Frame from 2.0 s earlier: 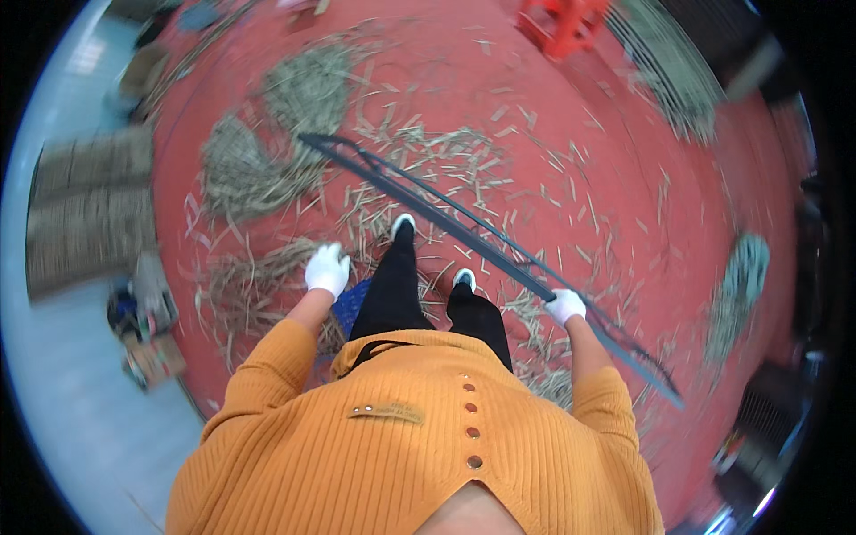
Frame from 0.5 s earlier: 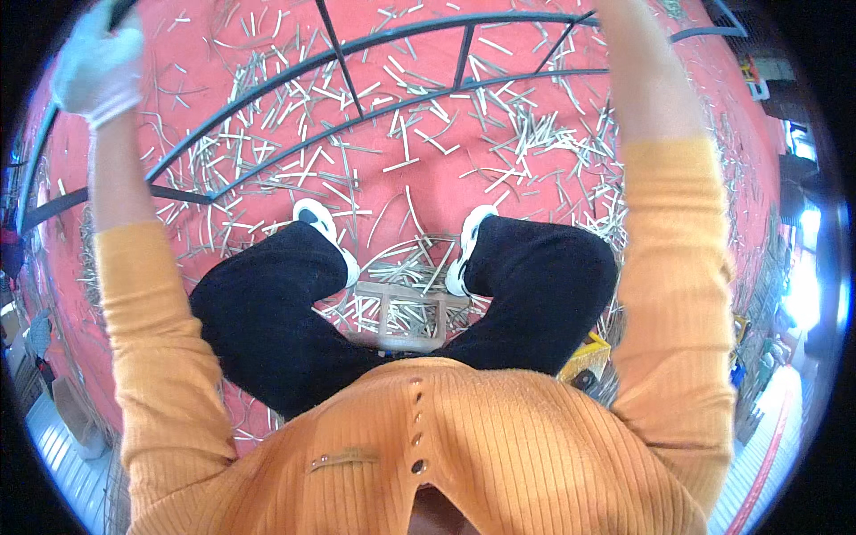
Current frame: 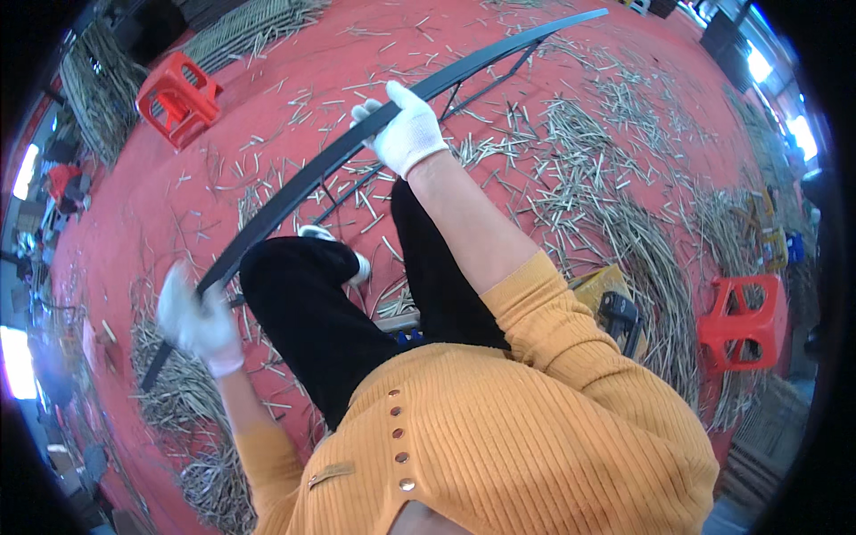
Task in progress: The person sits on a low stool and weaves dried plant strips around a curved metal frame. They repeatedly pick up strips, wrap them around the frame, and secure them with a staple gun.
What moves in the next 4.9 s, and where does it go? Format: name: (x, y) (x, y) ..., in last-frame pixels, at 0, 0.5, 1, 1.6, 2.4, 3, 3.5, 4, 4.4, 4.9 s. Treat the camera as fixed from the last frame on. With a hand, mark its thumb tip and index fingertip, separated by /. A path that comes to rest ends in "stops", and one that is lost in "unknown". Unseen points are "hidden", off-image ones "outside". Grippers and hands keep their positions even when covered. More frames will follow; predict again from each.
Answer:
curved dark metal frame: (358, 144) (383, 162) (438, 98) (383, 130) (380, 131) (387, 131) (388, 132) (449, 103) (470, 97) (461, 103)
short dried plant strip: hidden hidden hidden hidden hidden hidden (502, 233) (411, 170) (202, 169) (163, 176)
left hand: (206, 287)/(179, 273) (150, 385)/(144, 375) (149, 233)/(178, 218) (115, 200)/(133, 193) (127, 202)/(147, 200) (132, 206)/(148, 206) (130, 202)/(143, 205) (155, 181)/(171, 189) (184, 187)/(211, 162) (177, 185)/(193, 173)
right hand: (395, 87)/(379, 97) (416, 108)/(403, 121) (516, 36)/(499, 34) (479, 313)/(478, 316) (467, 271)/(459, 261) (492, 244)/(490, 239) (497, 248)/(496, 250) (445, 197)/(438, 192) (240, 180)/(240, 193) (569, 293)/(578, 282)

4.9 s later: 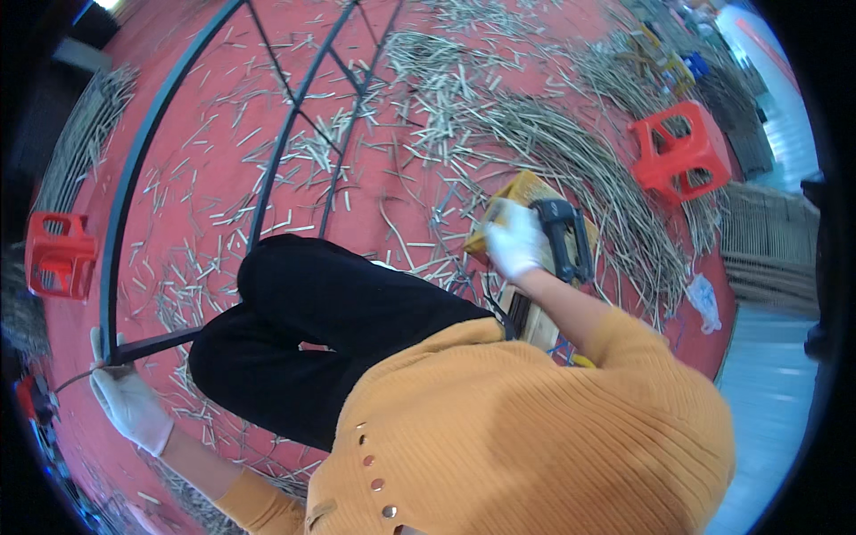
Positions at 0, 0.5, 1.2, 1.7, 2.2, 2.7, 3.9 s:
curved dark metal frame: (284, 104) (160, 213) (163, 224) (161, 229) (162, 228) (167, 206) (298, 130)
black pneumatic staple gun: (563, 238) (543, 200) (219, 333) (208, 356) (210, 351) (208, 319) hidden
short dried plant strip: (80, 376) (91, 358) (109, 330) (114, 335) (115, 336) (118, 351) (261, 400)
left hand: (94, 373)/(97, 354) (102, 359)/(104, 347) (119, 338)/(112, 328) (118, 341)/(111, 329) (120, 343)/(114, 331) (124, 347)/(125, 348) (210, 338)/(202, 328)
right hand: (493, 225)/(496, 210) (541, 198)/(538, 192) (250, 339)/(202, 309) (240, 354)/(189, 325) (242, 352)/(191, 321) (239, 326)/(202, 295) (383, 41)/(365, 62)

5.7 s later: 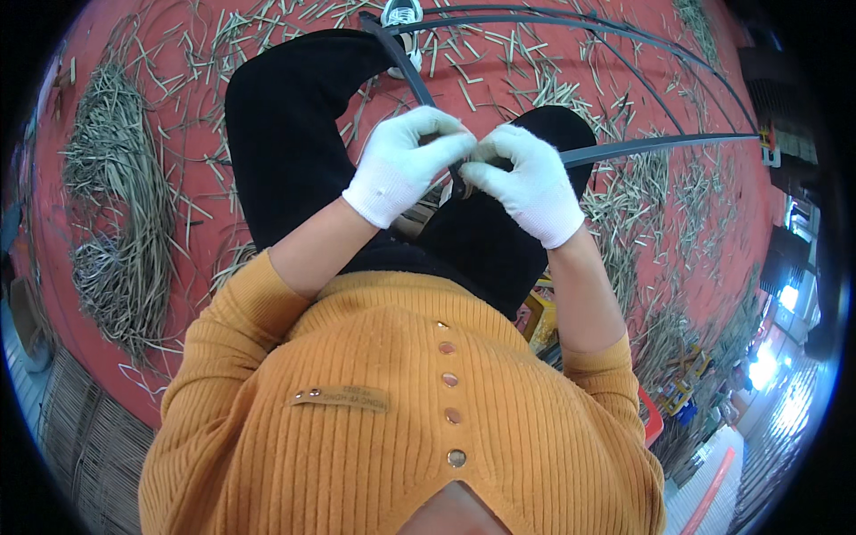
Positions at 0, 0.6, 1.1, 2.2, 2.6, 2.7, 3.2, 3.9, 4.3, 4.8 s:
curved dark metal frame: (588, 94) (589, 91) (604, 91) (567, 78) (538, 45) (530, 32) (522, 23) (591, 86) (606, 83) outside
black pneumatic staple gun: hidden hidden hidden (638, 279) (562, 127) (543, 112) (519, 111) (595, 354) (558, 343) hidden
short dried plant strip: (449, 185) (469, 165) (457, 167) (457, 170) (467, 172) (468, 173) (473, 185) (452, 167) (419, 118) (336, 14)
left hand: (467, 145)/(462, 132) (467, 196)/(463, 146) (475, 173)/(464, 164) (473, 185)/(462, 185) (476, 168)/(472, 180) (478, 168)/(471, 177) (473, 165)/(474, 177) (463, 195)/(448, 166) (467, 190)/(488, 162) (368, 42)/(386, 2)
right hand: (471, 176)/(480, 168) (464, 164)/(466, 154) (454, 149)/(457, 144) (639, 293)/(633, 285) (576, 171)/(570, 157) (560, 160)/(550, 145) (540, 151)/(534, 148) (596, 352)/(595, 349) (548, 352)/(566, 356) (584, 25)/outside

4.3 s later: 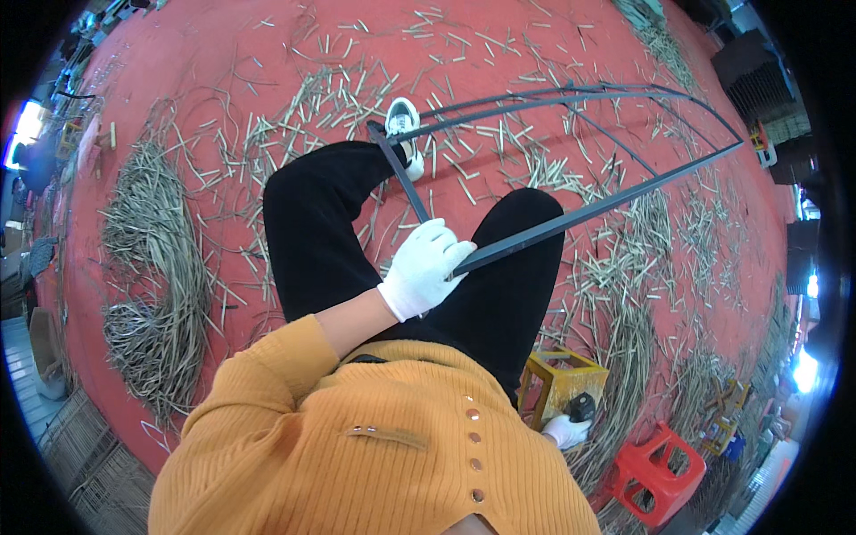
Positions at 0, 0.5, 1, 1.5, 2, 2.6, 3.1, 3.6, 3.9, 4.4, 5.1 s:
curved dark metal frame: (562, 154) (488, 95) (377, 40) (391, 55) (384, 48) (395, 49) (398, 70) (405, 71) (407, 72) (410, 85) (412, 87)
short dried plant strip: (409, 217) (335, 143) (352, 14) (445, 29) (421, 53) (346, 52) (330, 66) (343, 64) (366, 56) (381, 50) (411, 39)
single dried plant strip: hidden hidden hidden (279, 139) (206, 112) (278, 187) hidden hidden hidden hidden hidden
left hand: (459, 273)/(472, 246) (359, 163)/(368, 130) (319, 191)/(309, 190) (293, 163)/(284, 153) (246, 150)/(248, 149) (280, 285)/(287, 297) unknown
right hand: (570, 419)/(589, 421) (506, 116)/(522, 68) outside outside outside outside outside/(396, 5) outside/(403, 1) outside/(414, 2) outside/(424, 2) outside/(438, 2)

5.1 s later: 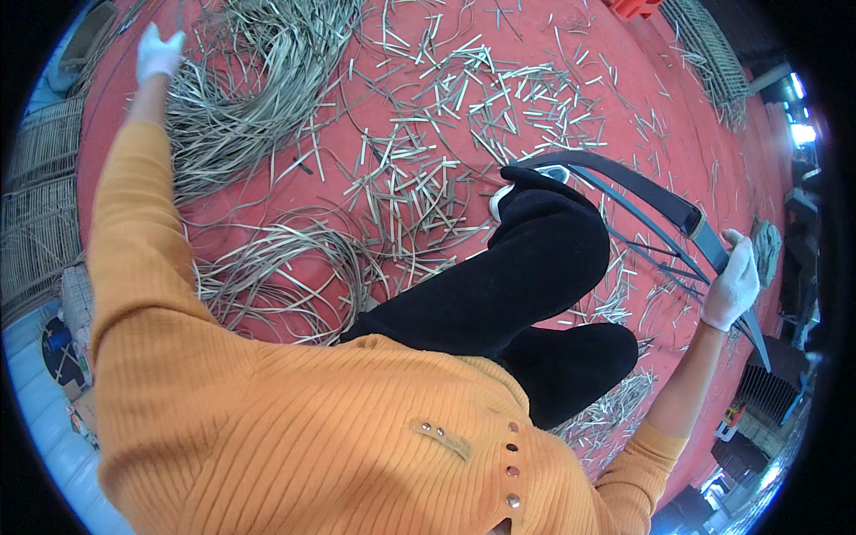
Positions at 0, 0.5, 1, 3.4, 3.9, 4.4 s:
short dried plant strip: (697, 223) hidden hidden hidden (738, 150) (732, 166)
left hand: (182, 28)/(159, 25) (367, 141)/(357, 131) (369, 93)/(350, 77) (326, 227)/(325, 232) (363, 275)/(362, 276) (373, 269)/(371, 273)
right hand: (741, 243)/(729, 232) (745, 273)/(732, 258) (735, 326)/(729, 320) unknown

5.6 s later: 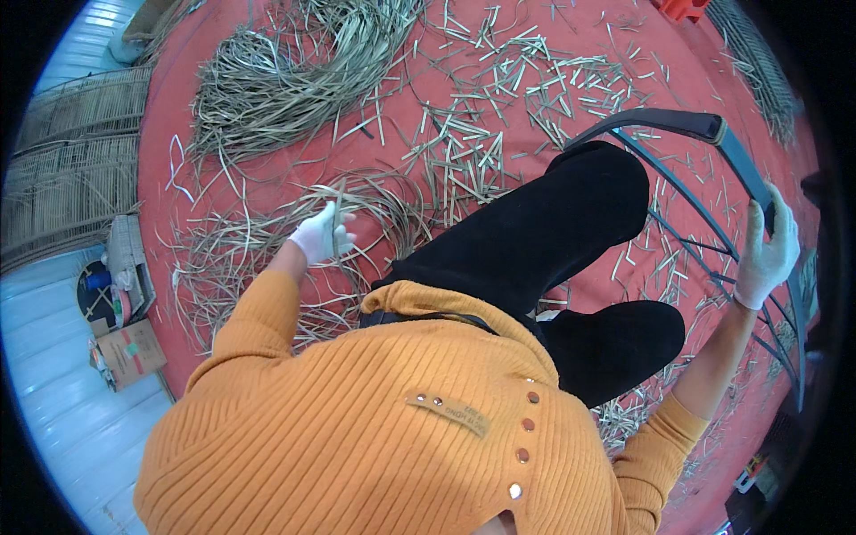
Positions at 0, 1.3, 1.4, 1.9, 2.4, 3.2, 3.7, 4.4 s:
curved dark metal frame: (722, 221) (742, 294) stops
short dried plant strip: (720, 131) (726, 250) stops
bunch of long dried plant strips: (337, 214) (691, 14) (697, 46) (726, 100) (674, 200) (565, 183) (565, 198) (586, 225)
left hand: (332, 202)/(350, 218) outside outside (719, 51)/(723, 108) (635, 6)/(668, 96) (578, 175)/(577, 195) (568, 168)/(568, 177) (580, 211)/(585, 216)
right hand: (762, 203)/(768, 188) (803, 187)/(798, 159) (820, 250)/(812, 239) (750, 137)/(735, 140) (677, 257)/(637, 275) (578, 242)/(553, 245) (576, 261)/(560, 256) (578, 262)/(572, 258)

